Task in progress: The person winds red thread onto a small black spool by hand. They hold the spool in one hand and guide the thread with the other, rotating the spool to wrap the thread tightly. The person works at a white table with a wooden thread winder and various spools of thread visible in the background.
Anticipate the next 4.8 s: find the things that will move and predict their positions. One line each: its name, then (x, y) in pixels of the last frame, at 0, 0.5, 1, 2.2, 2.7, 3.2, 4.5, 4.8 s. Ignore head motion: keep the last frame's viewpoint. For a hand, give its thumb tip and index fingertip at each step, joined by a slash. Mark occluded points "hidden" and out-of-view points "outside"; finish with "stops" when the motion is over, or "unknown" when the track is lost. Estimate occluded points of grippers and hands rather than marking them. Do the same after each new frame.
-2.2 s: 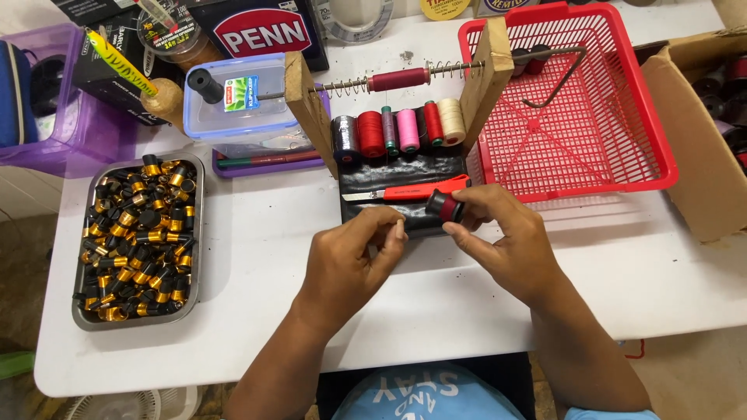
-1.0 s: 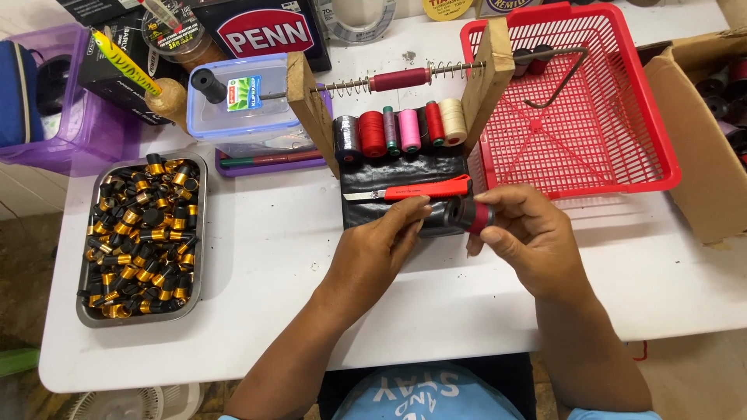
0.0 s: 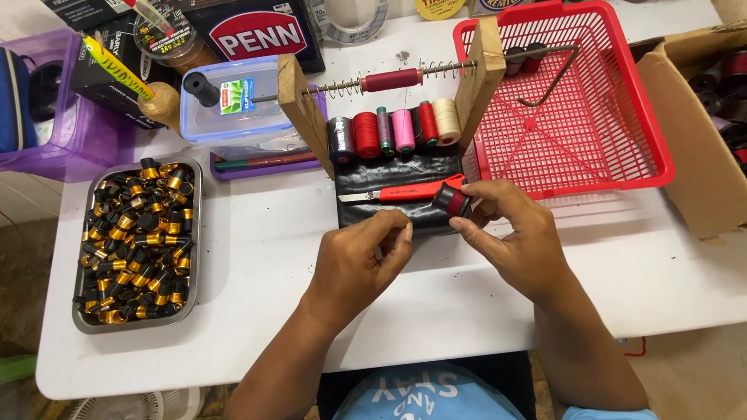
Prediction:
small black spool with red thread: (453, 201) (461, 196) (471, 201) (425, 251) (447, 203) (464, 191) (426, 244) (439, 213)
left hand: (406, 230)/(408, 229) (421, 231)/(422, 224) (423, 234)/(426, 200) (380, 213)/(380, 191) (398, 232)/(398, 231) (408, 231)/(407, 231) (387, 218)/(390, 211) (392, 227)/(393, 223)
right hand: (454, 222)/(462, 188) (463, 215)/(473, 182) (479, 222)/(486, 189) (432, 269)/(428, 233) (448, 221)/(456, 189) (464, 207)/(476, 176) (437, 265)/(431, 232) (442, 232)/(444, 198)

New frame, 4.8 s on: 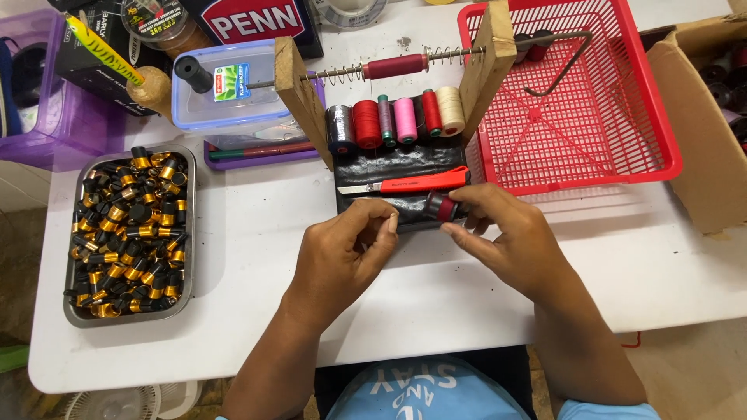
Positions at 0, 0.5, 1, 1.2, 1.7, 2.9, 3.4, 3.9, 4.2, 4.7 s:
small black spool with red thread: (442, 208) (459, 190) (470, 190) (468, 196) (459, 246) (471, 188) (469, 199) (473, 191) (472, 194) (475, 211)
left hand: (395, 222)/(396, 218) (401, 227)/(403, 225) (413, 226)/(417, 219) (417, 224)/(421, 215) (409, 216)/(415, 182) (408, 225)/(411, 220) (420, 227)/(422, 219) (417, 226)/(421, 217) (423, 226)/(430, 202) (418, 227)/(427, 191)
right hand: (446, 227)/(448, 192) (460, 209)/(471, 177) (476, 212)/(483, 182) (477, 215)/(479, 186) (476, 263)/(465, 224) (470, 207)/(483, 174) (475, 221)/(482, 187) (478, 215)/(488, 182) (478, 216)/(485, 184) (487, 230)/(483, 196)

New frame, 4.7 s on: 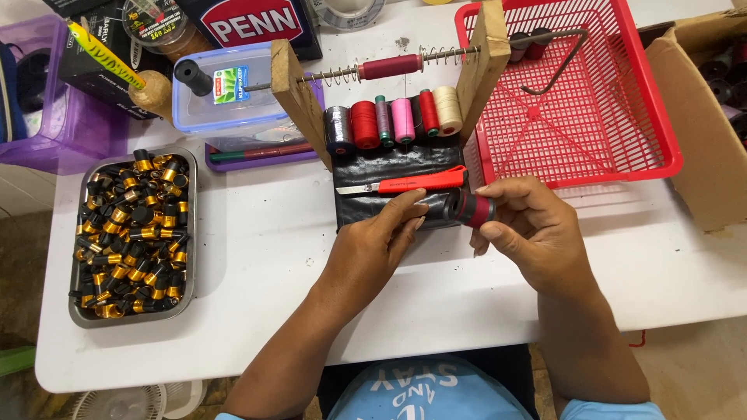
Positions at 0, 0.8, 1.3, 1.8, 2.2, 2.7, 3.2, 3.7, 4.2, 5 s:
small black spool with red thread: (473, 209) (448, 203) (457, 194) (464, 192) (471, 183) (468, 194) (436, 265) (448, 199) (461, 195) (466, 217)
left hand: (416, 226)/(425, 190) (405, 225)/(408, 217) (414, 229)/(418, 218) (419, 229)/(425, 203) (419, 228)/(426, 203) (416, 226)/(426, 200) (392, 206)/(394, 175) (406, 226)/(409, 220) (416, 225)/(422, 206) (411, 223)/(421, 188)
right hand: (484, 228)/(480, 194) (452, 223)/(458, 186) (460, 212)/(469, 180) (472, 209)/(475, 178) (480, 198)/(481, 169) (477, 216)/(480, 183) (450, 283)/(442, 244) (451, 219)/(460, 184) (465, 219)/(473, 183) (476, 241)/(477, 202)

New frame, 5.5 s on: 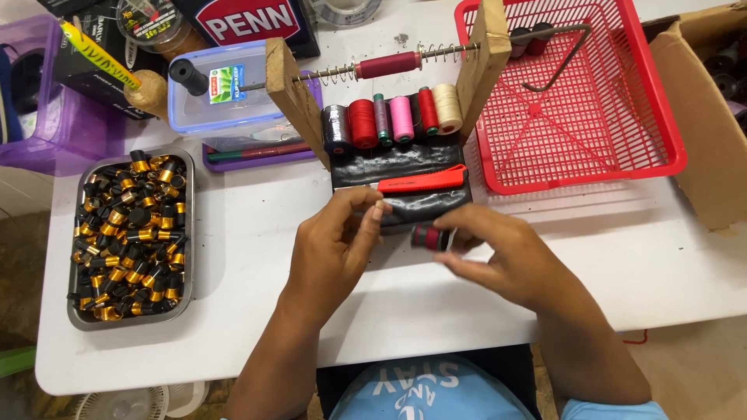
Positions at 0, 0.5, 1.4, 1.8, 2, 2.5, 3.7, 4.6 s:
small black spool with red thread: (431, 238) (453, 195) (458, 187) (471, 186) (467, 190) (466, 200) (430, 232) (472, 188)
left hand: (378, 210)/(385, 196) (401, 231)/(404, 225) (397, 222)/(402, 217) (411, 224)/(414, 217) (413, 225)/(414, 215) (421, 229)/(424, 200) (379, 212)/(384, 206) (411, 233)/(414, 229)
right hand: (439, 261)/(434, 224) (459, 216)/(468, 182) (461, 205)/(470, 178) (469, 208)/(485, 176) (471, 215)/(483, 182) (472, 221)/(476, 190) (439, 254)/(432, 218) (473, 209)/(487, 178)

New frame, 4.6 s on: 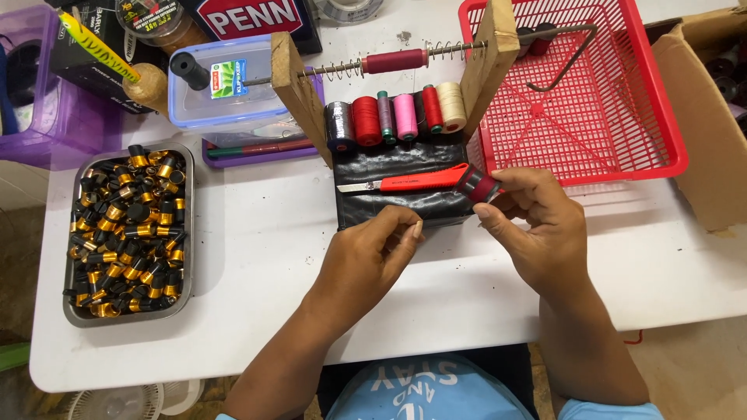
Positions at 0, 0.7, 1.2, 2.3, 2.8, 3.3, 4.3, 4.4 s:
small black spool with red thread: (477, 186) (475, 211) (439, 276) (460, 191) (471, 194) (463, 216) (456, 195) (460, 193)
left hand: (417, 230)/(420, 226) (421, 228)/(429, 192) (403, 211)/(403, 172) (413, 225)/(418, 217) (420, 228)/(425, 200) (416, 224)/(425, 193) (405, 228)/(409, 219) (406, 227)/(408, 219)
right hand: (478, 207)/(492, 176) (487, 229)/(485, 197) (452, 293)/(439, 259) (462, 211)/(475, 178) (475, 216)/(486, 183) (476, 235)/(472, 202) (459, 214)/(469, 182) (461, 212)/(474, 181)

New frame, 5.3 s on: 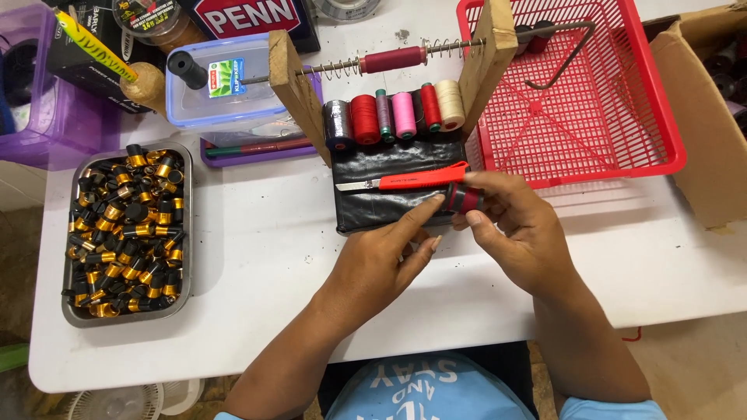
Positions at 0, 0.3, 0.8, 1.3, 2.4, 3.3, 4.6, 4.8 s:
small black spool with red thread: (465, 199) (462, 200) (464, 209) (474, 217) (472, 213) (474, 213) (471, 209) (470, 206)
left hand: (434, 241)/(439, 196) (435, 245)/(439, 199) (441, 255)/(448, 203) (452, 275)/(462, 213) (448, 272)/(456, 210) (451, 276)/(457, 211) (454, 272)/(458, 208) (451, 270)/(455, 204)
right hand: (469, 215)/(467, 177) (469, 214)/(459, 182) (452, 223)/(457, 188) (466, 225)/(466, 201) (465, 227)/(466, 199) (477, 222)/(473, 200) (468, 217)/(464, 192) (460, 228)/(461, 177)

